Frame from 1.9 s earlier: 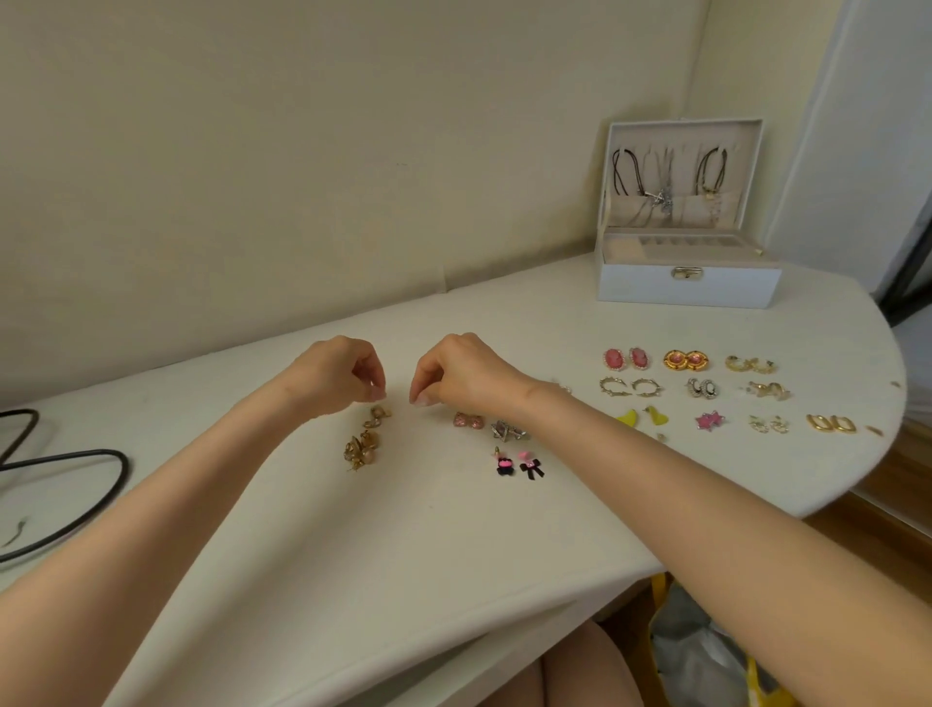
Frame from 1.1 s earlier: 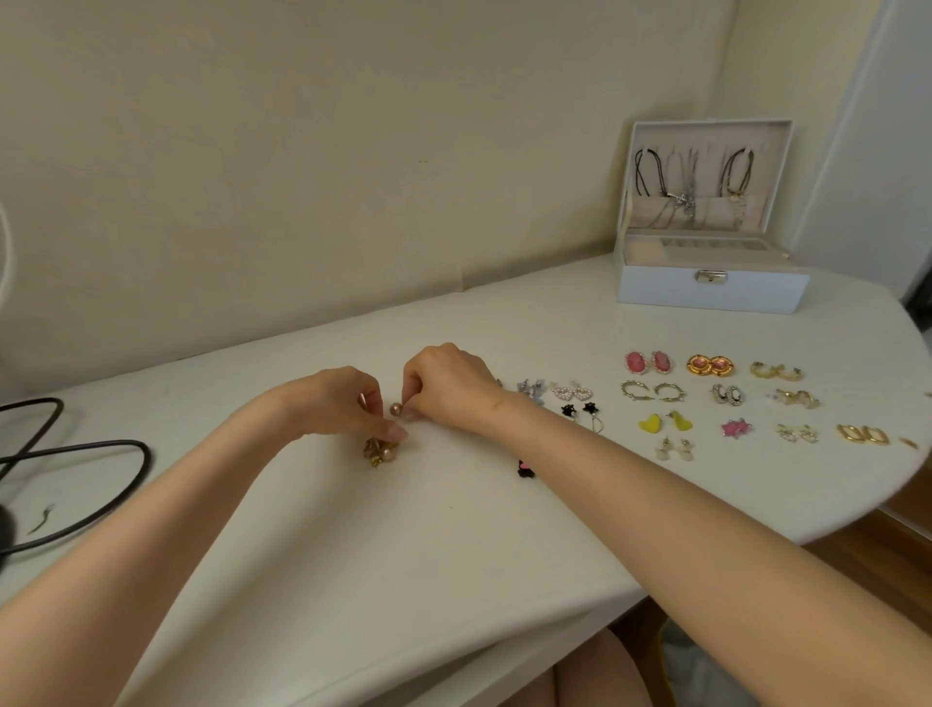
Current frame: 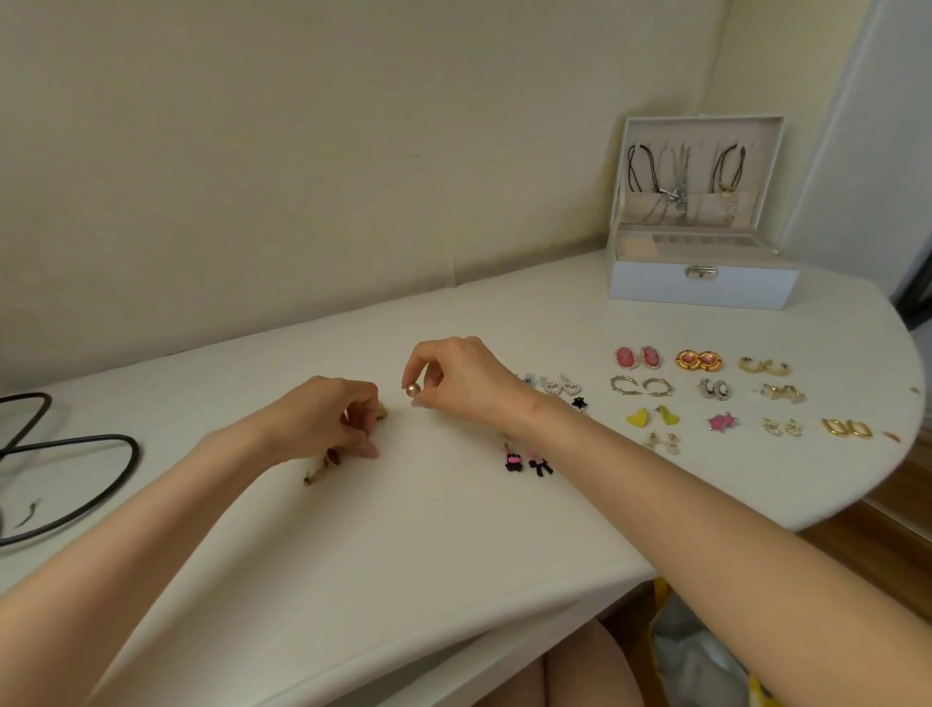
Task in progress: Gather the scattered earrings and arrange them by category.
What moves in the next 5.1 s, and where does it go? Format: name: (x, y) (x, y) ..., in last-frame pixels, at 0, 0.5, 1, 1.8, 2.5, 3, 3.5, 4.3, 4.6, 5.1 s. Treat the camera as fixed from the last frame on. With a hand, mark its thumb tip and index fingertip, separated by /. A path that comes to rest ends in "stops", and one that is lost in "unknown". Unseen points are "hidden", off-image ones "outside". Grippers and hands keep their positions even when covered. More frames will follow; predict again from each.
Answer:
gold pearl earring: (412, 389) (454, 389) (487, 423) (494, 437) (488, 436) stops
gold pearl earring: hidden (410, 390) (446, 426) (443, 442) (467, 438) stops
dark red square earring: (380, 413) (380, 413) (380, 413) (380, 413) (380, 413) (380, 413) (380, 413) (380, 413) (382, 400) (386, 378)
gold crystal drop earring: (313, 477) (313, 477) (313, 477) (313, 477) (313, 477) (313, 477) (313, 477) (313, 477) (313, 477) (352, 451)
left hand: (376, 450)/(365, 431) (406, 386)/(410, 385) (446, 425)/(448, 416) (456, 437)/(434, 434) (463, 443)/(461, 431) (436, 425)/(438, 411) (396, 414)/(396, 412) (314, 441)/(312, 430) (321, 445)/(292, 431) (339, 461)/(327, 461)
right hand: (417, 397)/(407, 389) (452, 393)/(448, 382) (476, 412)/(469, 410) (469, 429)/(470, 422) (473, 444)/(470, 428) (497, 403)/(479, 392) (468, 411)/(464, 401) (390, 393)/(371, 383) (366, 425)/(370, 406) (388, 372)/(377, 375)

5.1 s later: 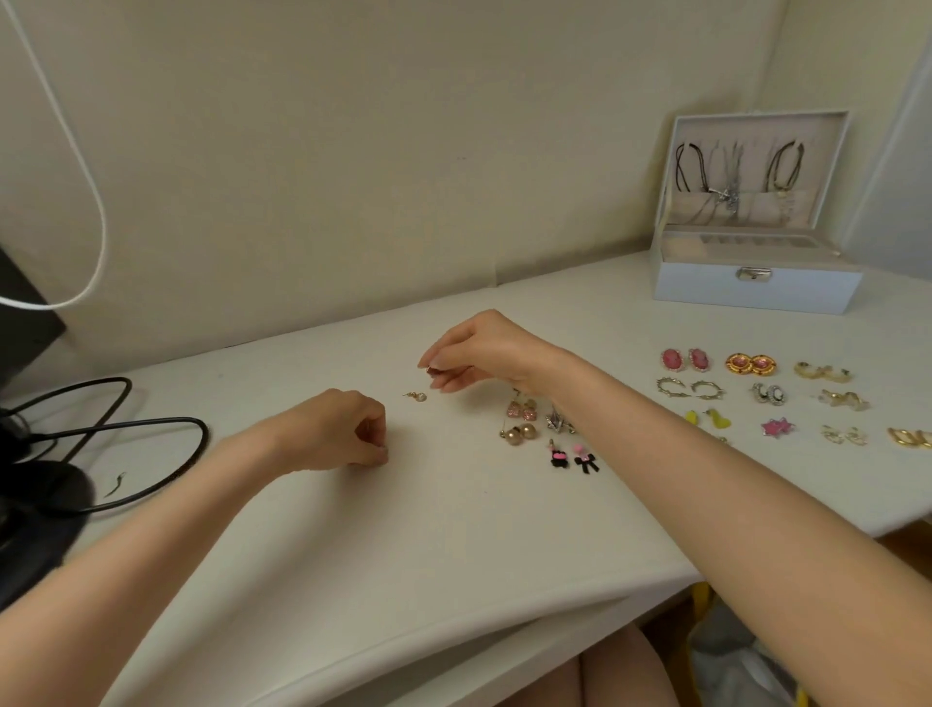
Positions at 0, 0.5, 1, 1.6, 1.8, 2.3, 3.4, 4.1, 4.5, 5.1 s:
dark red square earring: (435, 372) (462, 382) (505, 386) (491, 389) (487, 387) (508, 404) (529, 466) stops
gold crystal drop earring: (404, 440) (444, 414) (445, 426) (447, 440) (447, 440) (447, 440) (447, 440) (447, 440) (468, 425) (503, 401)
gold crystal drop earring: (417, 395) (417, 395) (417, 395) (417, 395) (417, 395) hidden hidden (411, 400) (452, 395) (530, 385)
left hand: (390, 450)/(379, 449) (447, 406)/(455, 394) (474, 395)/(476, 398) (395, 396)/(358, 381) (380, 424)/(356, 417) (479, 435)/(478, 429) (479, 400)/(479, 411) (410, 429)/(400, 419) (456, 434)/(441, 428) (508, 390)/(496, 387)
right hand: (437, 366)/(426, 369) (463, 383)/(457, 378) (502, 384)/(496, 374) (488, 388)/(477, 376) (485, 384)/(476, 375) (511, 416)/(497, 401) (510, 418)/(512, 419) (406, 398)/(408, 385) (439, 377)/(440, 374) (530, 383)/(516, 378)

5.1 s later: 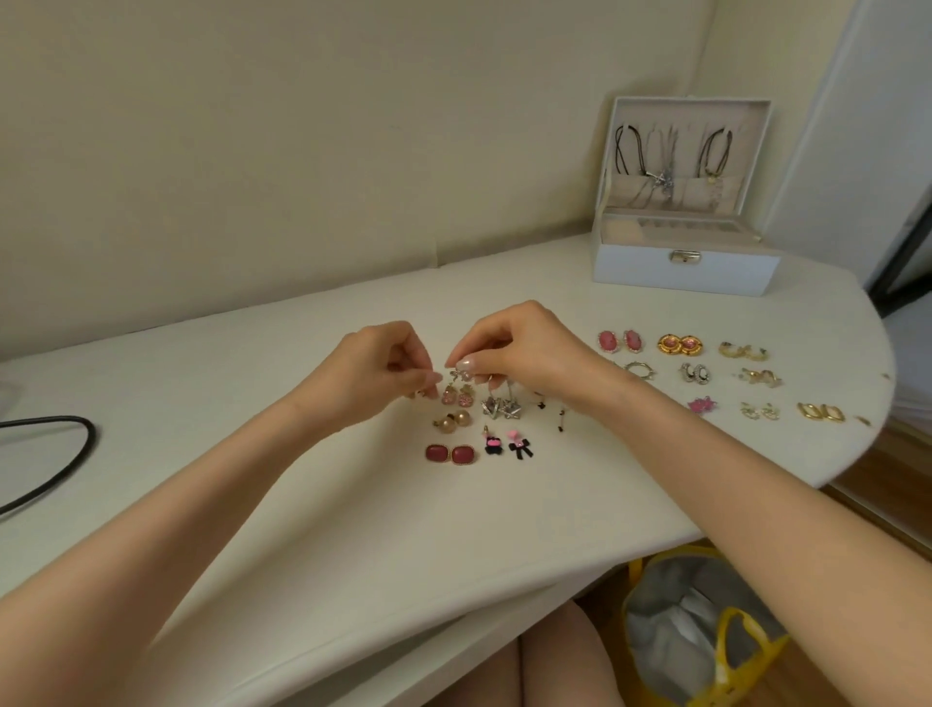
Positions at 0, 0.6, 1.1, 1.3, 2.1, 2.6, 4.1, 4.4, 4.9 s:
gold crystal drop earring: (433, 388) hidden hidden hidden (710, 450) hidden (692, 440) (690, 437) (699, 437)
gold crystal drop earring: (462, 370) (610, 403) (699, 437) (717, 444) (732, 449) (738, 438) (723, 439) stops
left hand: (440, 375)/(428, 373) (592, 399)/(558, 390) (644, 431)/(645, 420) (671, 431)/(671, 428) (744, 447)/(717, 430) (708, 422)/(717, 419) (706, 430)/(692, 435) (702, 427)/(692, 416) (687, 418)/(691, 402)
right hand: (463, 368)/(448, 363) (601, 396)/(592, 383) (691, 425)/(690, 417) (708, 427)/(707, 421) (721, 438)/(726, 431) (728, 422)/(729, 419) (713, 423)/(709, 416) (712, 424)/(705, 414) (723, 424)/(713, 405)

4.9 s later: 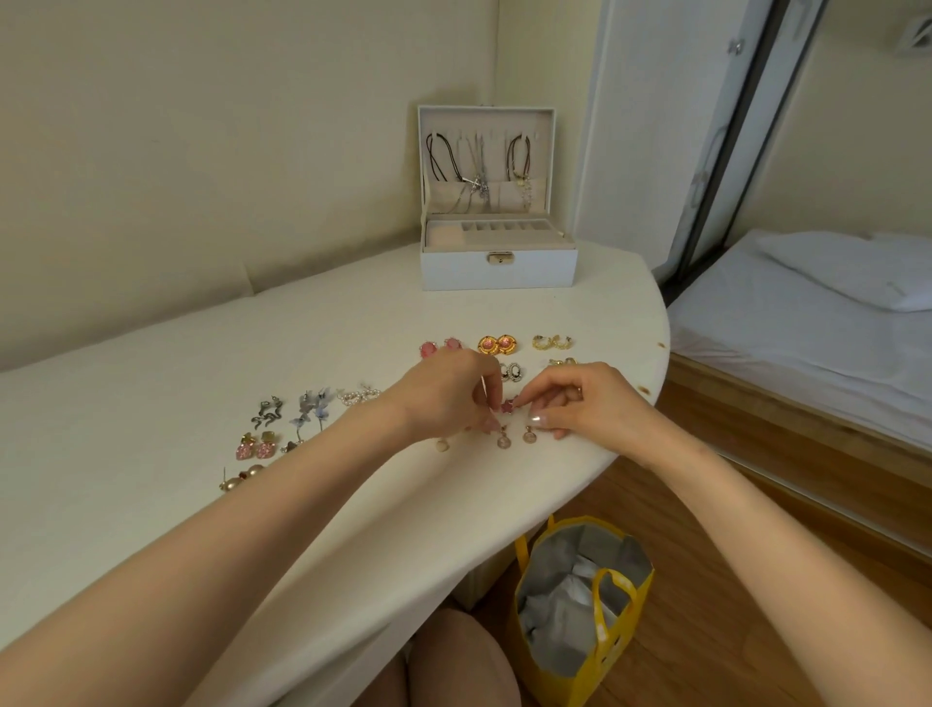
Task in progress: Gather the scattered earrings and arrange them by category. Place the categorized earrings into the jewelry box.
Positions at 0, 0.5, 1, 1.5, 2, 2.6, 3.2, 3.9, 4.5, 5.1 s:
pink oval earring: (428, 350) (428, 350) (428, 350) (428, 350) (428, 350) (428, 350) (428, 350) (428, 350) (433, 338) (403, 320)
pink oval earring: (453, 344) (453, 344) (453, 344) (453, 344) (453, 344) (453, 344) (453, 344) (453, 344) (450, 328) (438, 299)
left hand: (497, 422)/(497, 406) (487, 408)/(492, 398) (451, 375)/(445, 375) (464, 260)/(453, 235) (456, 263)/(447, 237) (439, 254)/(438, 234) (390, 292)/(385, 272) (441, 328)/(438, 313) (449, 336)/(438, 318) (407, 314)/(395, 304)
right hand: (529, 421)/(515, 405) (540, 421)/(525, 390) (526, 375)/(516, 368) (512, 244)/(508, 234) (492, 256)/(494, 241) (487, 257)/(486, 242) (431, 301)/(431, 277) (448, 318)/(439, 320) (452, 328)/(444, 323) (439, 303)/(431, 299)

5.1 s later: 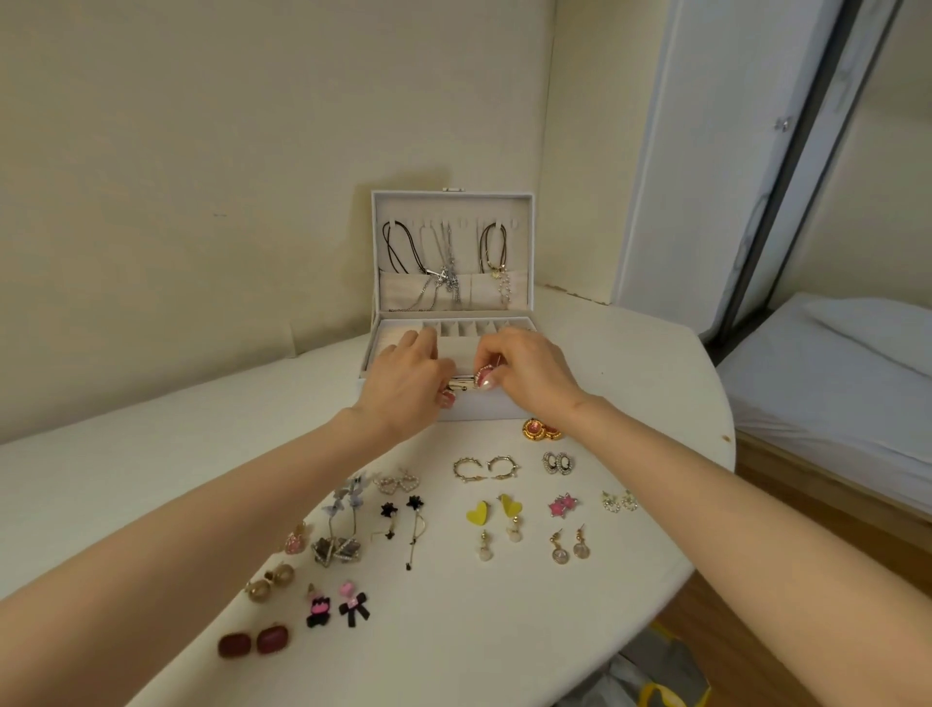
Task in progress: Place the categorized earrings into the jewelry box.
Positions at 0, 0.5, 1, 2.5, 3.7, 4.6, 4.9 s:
pink oval earring: (446, 396) (412, 400) (390, 413) (379, 355) hidden (363, 358) (364, 354)
pink oval earring: (484, 376) (452, 376) (436, 385) (416, 361) (383, 342) (371, 356) (369, 352)
left hand: (450, 390)/(438, 379) (421, 394)/(407, 383) (399, 407)/(386, 393) (385, 360)/(373, 347) (355, 343)/(366, 342) (324, 350)/(360, 354) (318, 340)/(358, 341)
right hand: (484, 380)/(476, 376) (448, 383)/(446, 374) (433, 395)/(430, 385) (424, 363)/(419, 358) (382, 346)/(389, 339) (352, 357)/(380, 348) (383, 338)/(384, 336)

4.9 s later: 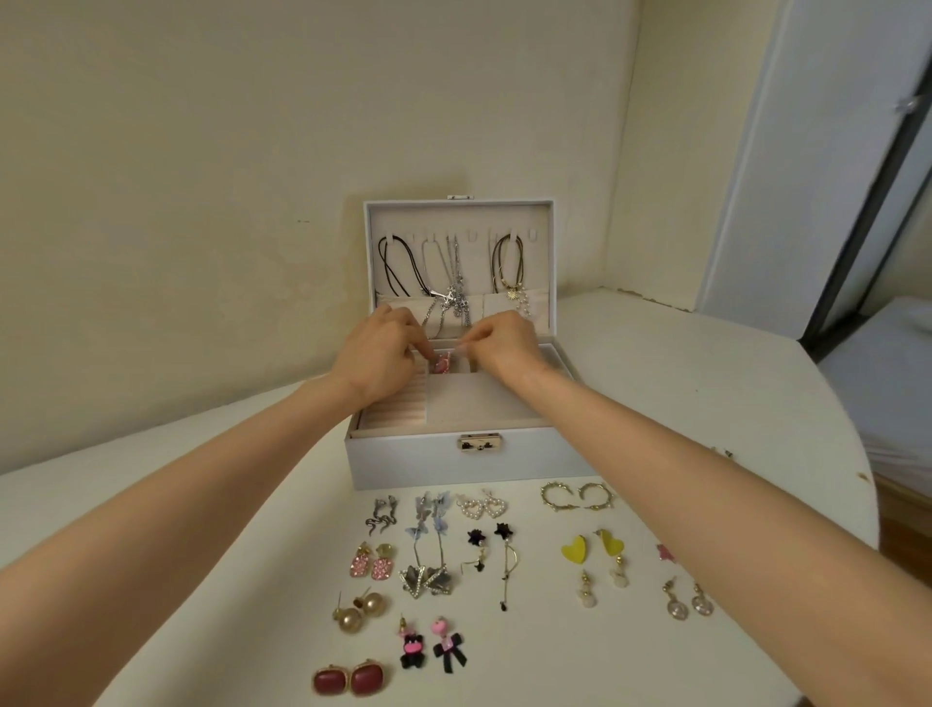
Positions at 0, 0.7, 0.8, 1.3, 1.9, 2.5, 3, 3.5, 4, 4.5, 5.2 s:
round orange-gold earring: (622, 460) (622, 460) (622, 460) (622, 460) (622, 460) (622, 460) (622, 460) (622, 460) (622, 460) (622, 460) (626, 417)
round orange-gold earring: hidden hidden hidden hidden hidden hidden hidden hidden (649, 455) (649, 455) (643, 413)
left hand: (395, 349)/(434, 350) (444, 359)/(447, 353) (439, 357)/(446, 350) (437, 363)/(442, 357) (426, 352)/(435, 351) (414, 358)/(444, 356) (455, 360)/(434, 357) (443, 354)/(430, 346) (505, 359)/(496, 353) (645, 455)/(628, 424) (639, 420)/(619, 395)
right hand: (461, 348)/(461, 345) (505, 362)/(500, 359) (503, 363)/(499, 361) (453, 348)/(438, 342) (451, 355)/(438, 344) (448, 352)/(440, 345) (452, 353)/(440, 346) (451, 351)/(440, 342) (537, 367)/(525, 358) (635, 435)/(627, 419) (641, 429)/(635, 410)

